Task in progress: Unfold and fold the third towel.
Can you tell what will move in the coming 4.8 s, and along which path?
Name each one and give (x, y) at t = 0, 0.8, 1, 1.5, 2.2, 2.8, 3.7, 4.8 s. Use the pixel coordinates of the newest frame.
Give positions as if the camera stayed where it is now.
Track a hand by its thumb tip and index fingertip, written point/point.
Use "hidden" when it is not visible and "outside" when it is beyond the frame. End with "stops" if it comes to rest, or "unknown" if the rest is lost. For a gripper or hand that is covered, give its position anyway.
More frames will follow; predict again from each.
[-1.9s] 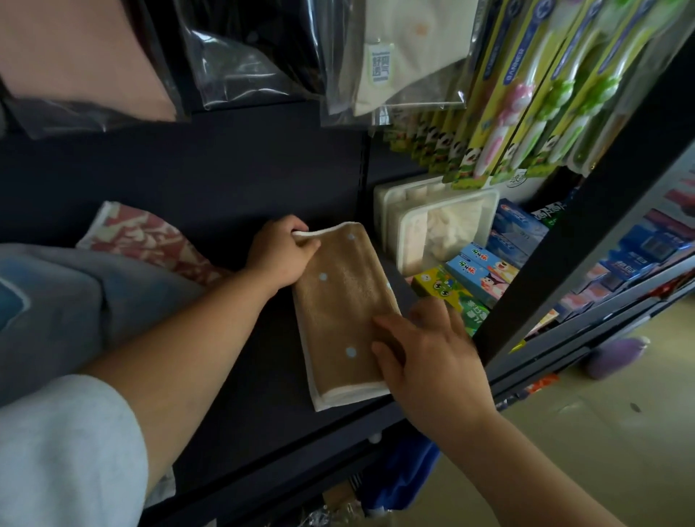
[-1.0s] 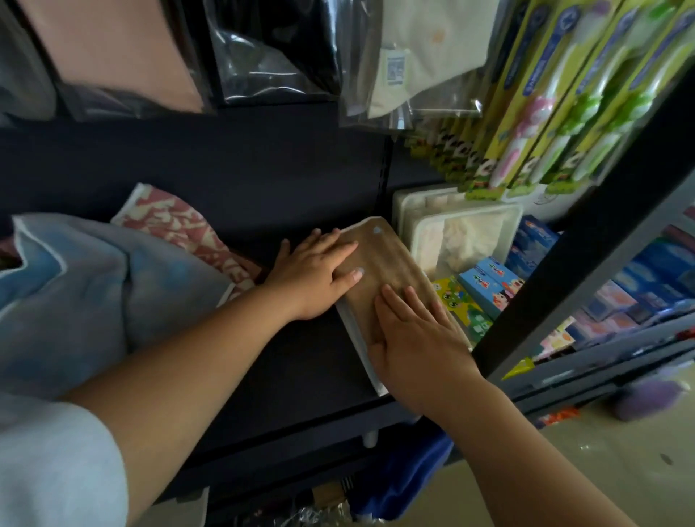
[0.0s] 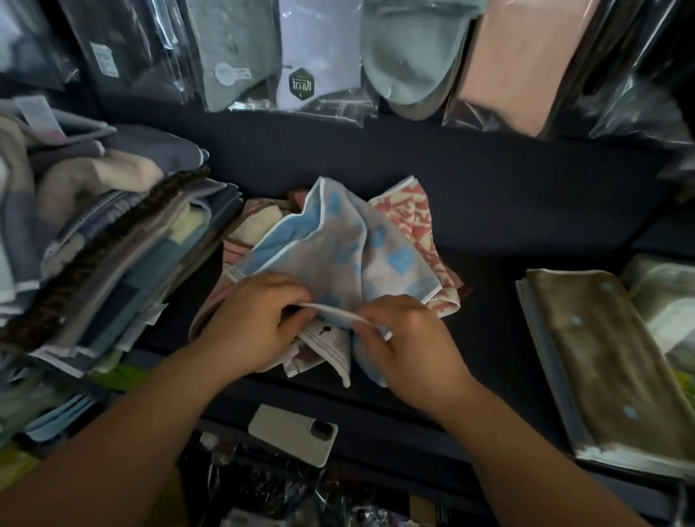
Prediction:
blue and grey bear towel: (337, 261) (424, 302) (457, 303) (499, 336) (435, 347) (436, 367) (399, 355) (463, 357)
left hand: (313, 310)/(311, 310) (385, 304)/(361, 299) (331, 277)/(328, 280) (317, 312)/(266, 295) (299, 241)/(284, 239) (266, 304)/(243, 300) (212, 260)/(218, 254) (565, 340)/(568, 340)
right hand: (356, 321)/(357, 335) (535, 243)/(515, 261) (617, 241)/(582, 264) outside (678, 250)/(672, 269) (382, 374)/(394, 312) (324, 363)/(347, 292) (584, 371)/(568, 350)

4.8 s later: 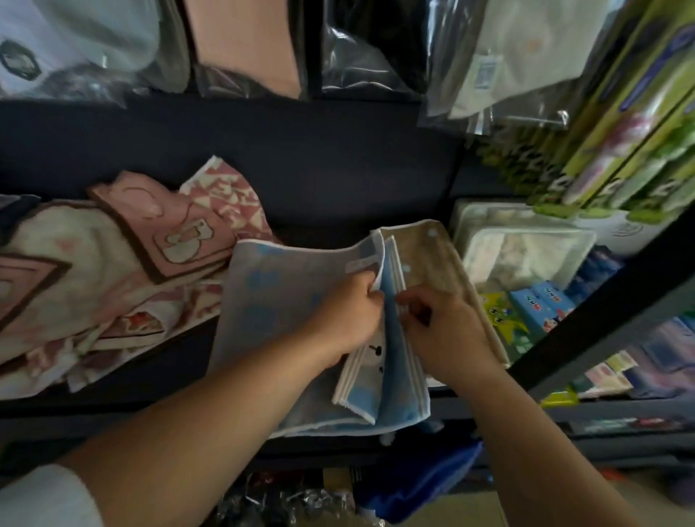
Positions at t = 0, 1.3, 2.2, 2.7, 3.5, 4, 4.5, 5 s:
blue and grey bear towel: (309, 326) (329, 341) (315, 338) (241, 346) (300, 335) (306, 342) (311, 348) (316, 355)
left hand: (384, 288)/(395, 287) (314, 303)/(287, 256) (256, 306)/(261, 289) (184, 326)/(177, 299) (333, 314)/(334, 261) (299, 284)/(299, 256) (326, 309)/(311, 262) (348, 323)/(346, 266)
right hand: (407, 311)/(395, 296) (364, 295)/(378, 265) (280, 343)/(298, 290) (221, 357)/(245, 295) (346, 292)/(323, 307) (329, 332)/(344, 277) (342, 352)/(335, 344) (346, 368)/(349, 377)

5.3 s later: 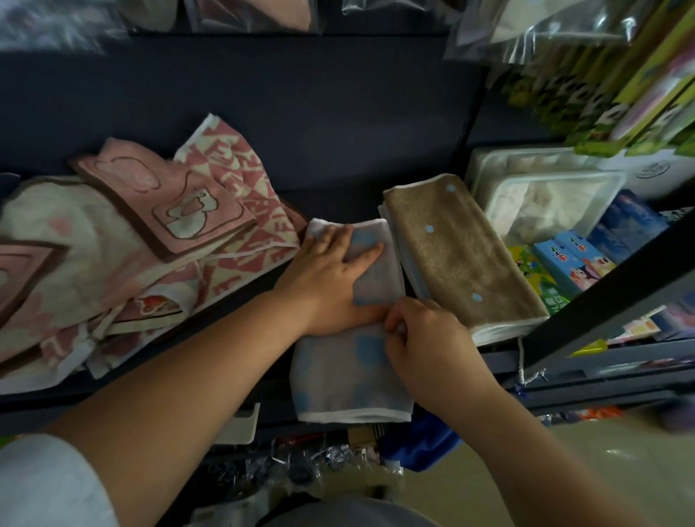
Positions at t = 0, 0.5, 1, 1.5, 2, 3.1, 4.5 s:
blue and grey bear towel: (351, 323) (338, 327) (341, 321) (324, 342) (402, 268) (464, 257) (420, 236)
left hand: (387, 313)/(380, 238) (367, 280)/(359, 241) (336, 286)/(306, 269) (337, 305)/(347, 276) (291, 333)/(301, 307) (445, 174)/(441, 179) (417, 199)/(396, 170)
right hand: (390, 325)/(385, 323) (357, 348)/(360, 313) (332, 366)/(347, 303) (361, 258)/(393, 163) (471, 164)/(464, 171) (463, 323)/(487, 289) (423, 256)/(432, 226)

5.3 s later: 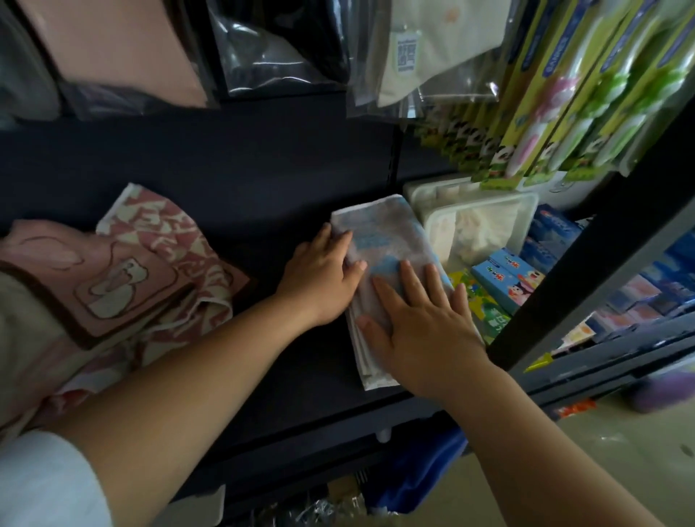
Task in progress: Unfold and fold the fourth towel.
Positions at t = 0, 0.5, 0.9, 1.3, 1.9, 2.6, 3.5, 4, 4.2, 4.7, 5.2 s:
pink and cream duck towel: (65, 304) (65, 304) (66, 324) (136, 280) (153, 374) (165, 355) (239, 356) (241, 350) (200, 357) (193, 363) (258, 332)
left hand: (362, 259)/(347, 227) (96, 366)/(62, 345) (28, 392)/(49, 397) outside outside outside outside outside outside outside (287, 308)/(299, 305)
right hand: (364, 311)/(377, 269) (149, 341)/(154, 281) (82, 332)/(85, 321) (181, 201)/(171, 204) (166, 365)/(194, 302) (243, 267)/(242, 274) (258, 278)/(269, 223) (159, 428)/(168, 342) (110, 443)/(133, 350) (182, 383)/(198, 351) (345, 315)/(332, 301)

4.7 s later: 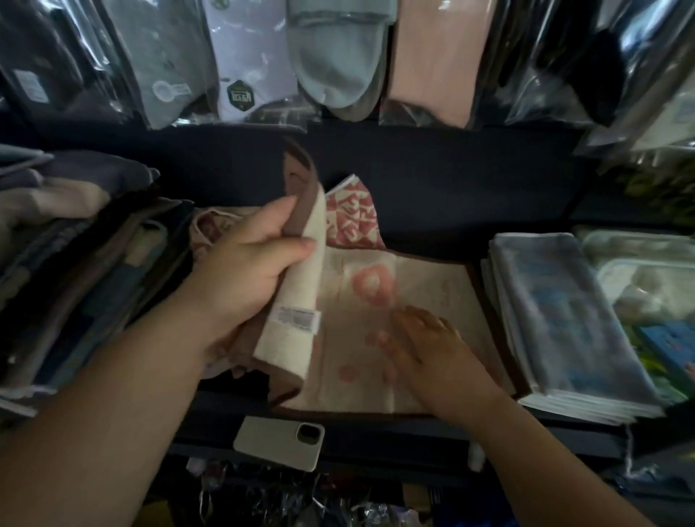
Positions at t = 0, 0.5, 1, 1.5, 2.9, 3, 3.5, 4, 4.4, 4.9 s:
pink and cream duck towel: (347, 326) (404, 322) (409, 325) (405, 329) (365, 330) (354, 321) (348, 336) (355, 339) stops
left hand: (315, 242)/(332, 204) (449, 306)/(459, 307) (497, 324)/(492, 299) (355, 290)/(332, 311) (307, 252)/(313, 259) (288, 246)/(293, 252) (306, 292)/(292, 256) (329, 318)/(310, 268) (335, 326)/(316, 278) (307, 317)/(288, 332)
right hand: (377, 333)/(377, 315) (521, 326)/(500, 311) (518, 332)/(526, 292) (439, 340)/(433, 298) (439, 277)/(434, 269) (432, 274)/(425, 269) (419, 294)/(413, 287) (432, 316)/(423, 307) (401, 311)/(408, 294) (364, 339)/(371, 295)

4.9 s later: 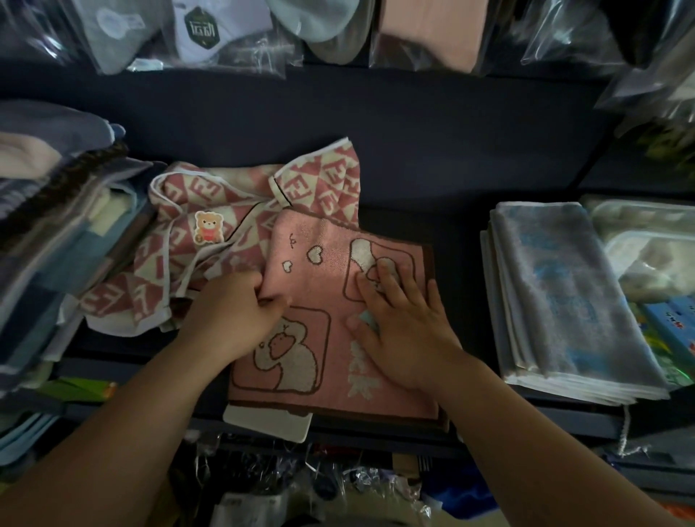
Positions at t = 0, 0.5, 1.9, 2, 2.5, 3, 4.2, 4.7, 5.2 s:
pink and cream duck towel: (339, 317) (334, 312) (389, 332) (389, 330) (390, 328) (394, 324) (377, 316) (474, 255) (584, 294)
left hand: (290, 292)/(270, 308) (293, 278)/(304, 249) (404, 305)/(391, 257) (403, 300)/(382, 255) (397, 324)/(380, 272) (395, 344)/(363, 276) (292, 292)/(304, 287) (377, 166)/(375, 169) (555, 191)/(561, 196)
right hand: (351, 316)/(360, 269) (344, 309)/(351, 265) (428, 332)/(412, 313) (428, 326)/(415, 305) (422, 301)/(416, 275) (418, 282)/(401, 262) (429, 293)/(436, 274) (579, 251)/(592, 233) (651, 374)/(637, 363)

